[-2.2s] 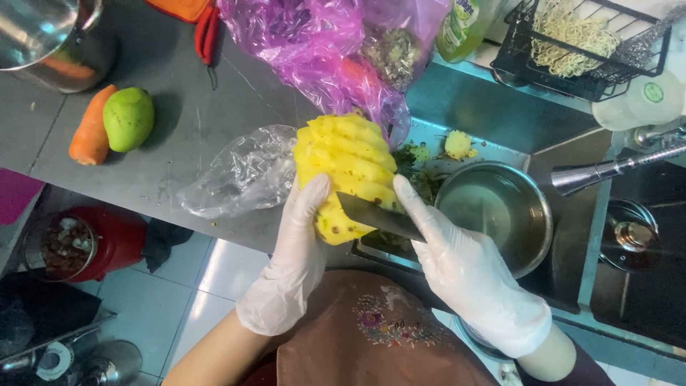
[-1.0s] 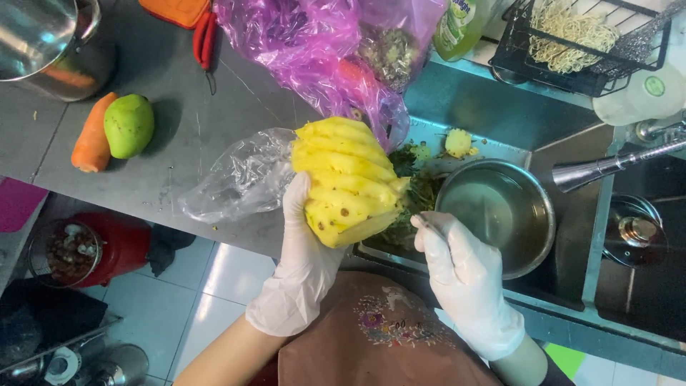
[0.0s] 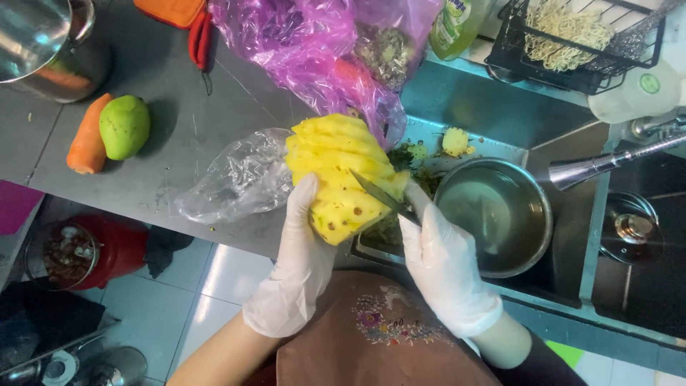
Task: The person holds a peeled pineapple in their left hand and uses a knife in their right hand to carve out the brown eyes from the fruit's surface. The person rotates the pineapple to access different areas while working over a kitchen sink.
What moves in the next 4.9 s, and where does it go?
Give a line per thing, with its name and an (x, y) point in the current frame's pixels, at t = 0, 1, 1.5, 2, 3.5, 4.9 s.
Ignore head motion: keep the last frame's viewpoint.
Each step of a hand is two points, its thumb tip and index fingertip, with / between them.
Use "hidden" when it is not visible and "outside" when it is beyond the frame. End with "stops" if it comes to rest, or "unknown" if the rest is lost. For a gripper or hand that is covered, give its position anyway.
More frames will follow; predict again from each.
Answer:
square-tipped knife: (388, 199) (397, 224) (401, 237) (383, 229) (425, 199) (392, 185)
left hand: (309, 163)/(330, 163) (326, 198)/(312, 148) (323, 197)/(301, 150) (311, 200)/(299, 156) (284, 167)/(347, 162) (308, 168)/(368, 170)
right hand: (402, 215)/(407, 190) (449, 241)/(436, 212) (438, 258)/(422, 210) (416, 250)/(409, 203) (447, 229)/(421, 249) (410, 219)/(402, 232)

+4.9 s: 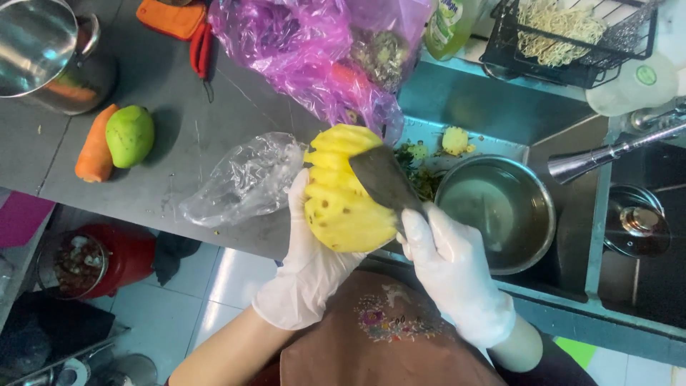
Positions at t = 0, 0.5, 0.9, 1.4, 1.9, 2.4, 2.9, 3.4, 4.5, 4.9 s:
peeled yellow pineapple: (348, 189) (336, 181) (341, 181) (319, 184) (295, 175) (252, 143) (220, 132) (243, 142) (238, 116) (258, 112)
square-tipped knife: (390, 184) (398, 185) (433, 178) (434, 162) (379, 128) (360, 128) (296, 169) (301, 151) (286, 136) (299, 122)
left hand: (307, 170)/(365, 170) (289, 176)/(346, 154) (290, 174)/(338, 155) (284, 173)/(300, 155) (242, 184)/(268, 130) (193, 137)/(255, 122) (171, 117)/(221, 112) (193, 116)/(257, 121) (180, 93)/(250, 95) (198, 88)/(266, 90)
right hand: (409, 217)/(402, 231) (380, 218)/(396, 205) (399, 200)/(405, 225) (405, 193)/(418, 175) (376, 180)/(347, 171) (355, 153)/(338, 168) (316, 194)/(320, 186) (310, 176)/(300, 198) (303, 175)/(307, 153) (307, 161)/(313, 136)

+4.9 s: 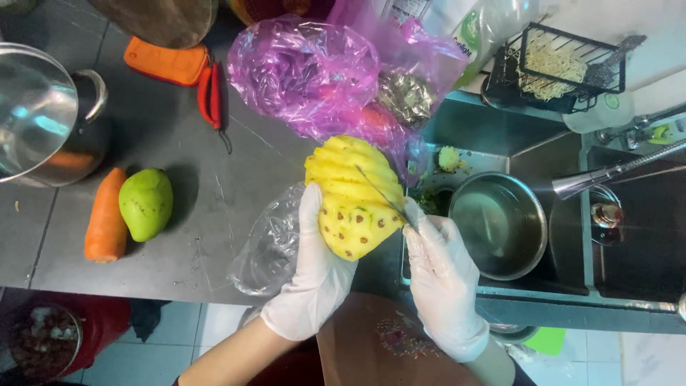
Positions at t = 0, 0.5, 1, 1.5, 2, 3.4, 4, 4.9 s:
peeled yellow pineapple: (355, 197) (368, 192) (362, 189) (361, 198) (360, 198) (363, 193) (373, 196) (369, 198)
square-tipped knife: (391, 202) (425, 194) (448, 173) (458, 193) (419, 215) (409, 193) (488, 201) (400, 255)
left hand: (307, 188)/(345, 168) (325, 182)/(362, 160) (325, 169)/(350, 159) (314, 168)/(359, 175) (317, 178)/(364, 178) (319, 181)/(370, 162) (334, 163)/(359, 165) (332, 180)/(366, 172)
right hand: (405, 239)/(412, 216) (420, 228)/(416, 218) (437, 205)/(434, 195) (467, 214)/(434, 229) (435, 248)/(425, 259) (418, 230)/(428, 208) (472, 240)/(464, 231) (440, 276)/(425, 239)

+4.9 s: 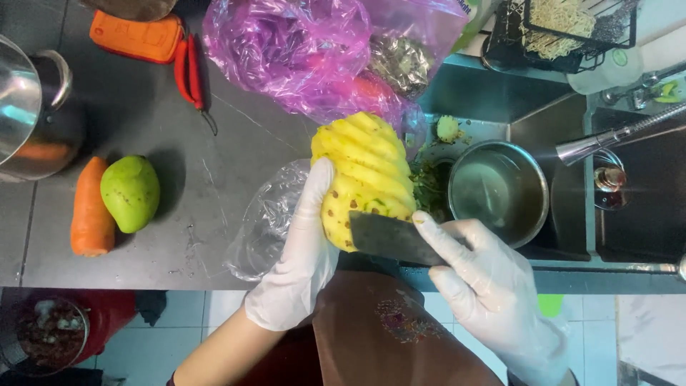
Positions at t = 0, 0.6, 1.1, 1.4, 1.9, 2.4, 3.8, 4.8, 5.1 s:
peeled yellow pineapple: (363, 180) (368, 185) (378, 193) (381, 195) (380, 190) (351, 171) (380, 177) (379, 192) (373, 196)
square-tipped knife: (399, 239) (428, 216) (409, 203) (417, 215) (453, 186) (385, 225) (499, 202) (441, 159) (452, 216)
left hand: (321, 164)/(360, 151) (320, 167)/(354, 154) (341, 169)/(378, 161) (345, 171)/(373, 162) (336, 161)/(381, 159) (301, 153)/(339, 136) (330, 155)/(377, 148) (318, 179)/(384, 164) (326, 183)/(367, 163)
right hand: (442, 259)/(425, 221) (451, 242)/(435, 249) (430, 237)/(429, 262) (449, 240)/(446, 277) (462, 226)/(446, 228) (423, 259)/(412, 223) (498, 246)/(502, 214) (441, 203)/(442, 184) (464, 233)/(444, 274)

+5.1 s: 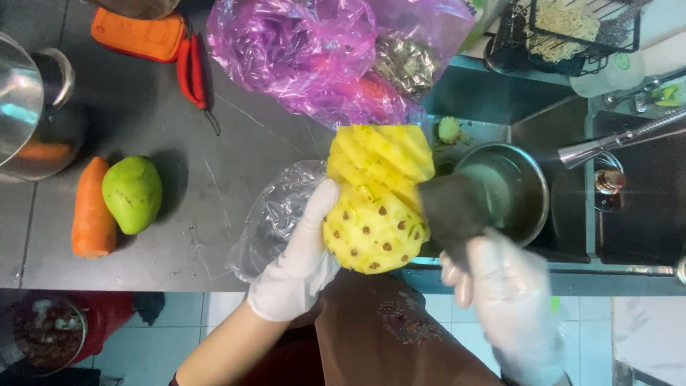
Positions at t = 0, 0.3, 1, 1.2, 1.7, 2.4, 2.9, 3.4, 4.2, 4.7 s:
peeled yellow pineapple: (377, 198) (372, 197) (379, 208) (372, 200) (381, 212) (370, 199) (365, 201) (375, 207) (383, 211) (387, 216)
square-tipped knife: (457, 219) (442, 214) (447, 211) (442, 216) (438, 210) (426, 225) (421, 221) (425, 219) (427, 216) (409, 206)
left hand: (331, 186)/(371, 164) (325, 184)/(363, 165) (336, 192)/(378, 167) (333, 187)/(362, 173) (341, 196)/(384, 177) (330, 181)/(373, 161) (325, 180)/(369, 167) (340, 185)/(369, 170) (355, 189)/(383, 174) (376, 203)/(383, 167)
right hand: (469, 236)/(448, 277) (455, 239)/(435, 268) (463, 234)/(436, 267) (459, 239)/(434, 282) (456, 232)/(435, 294) (443, 246)/(449, 308) (438, 243)/(447, 296) (449, 254)/(441, 280) (452, 254)/(442, 265) (438, 242)/(449, 267)

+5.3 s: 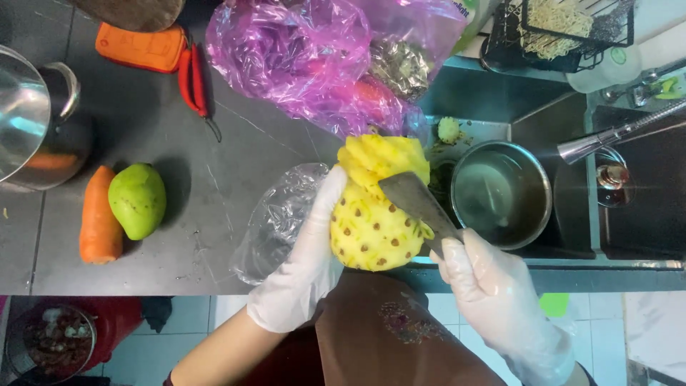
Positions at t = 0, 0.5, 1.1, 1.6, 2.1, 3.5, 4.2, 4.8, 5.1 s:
peeled yellow pineapple: (379, 202) (378, 202) (365, 189) (379, 199) (372, 190) (399, 232) stops
square-tipped knife: (420, 207) (406, 198) (407, 212) (401, 208) (404, 185) (411, 271) (395, 263) (395, 259) (396, 252)
left hand: (337, 171)/(373, 165) (344, 175)/(366, 165) (319, 167)/(354, 156) (350, 178)/(358, 156) (328, 173)/(365, 164) (373, 200)/(388, 176) (383, 194)/(404, 177) (388, 203)/(402, 172) (386, 206)/(399, 173)
right hand: (447, 244)/(439, 258) (437, 236)/(428, 246) (446, 249)/(442, 235) (428, 238)/(427, 225) (434, 223)/(427, 184) (452, 300)/(443, 252) (435, 289)/(429, 241) (434, 280)/(429, 234) (436, 274)/(429, 231)

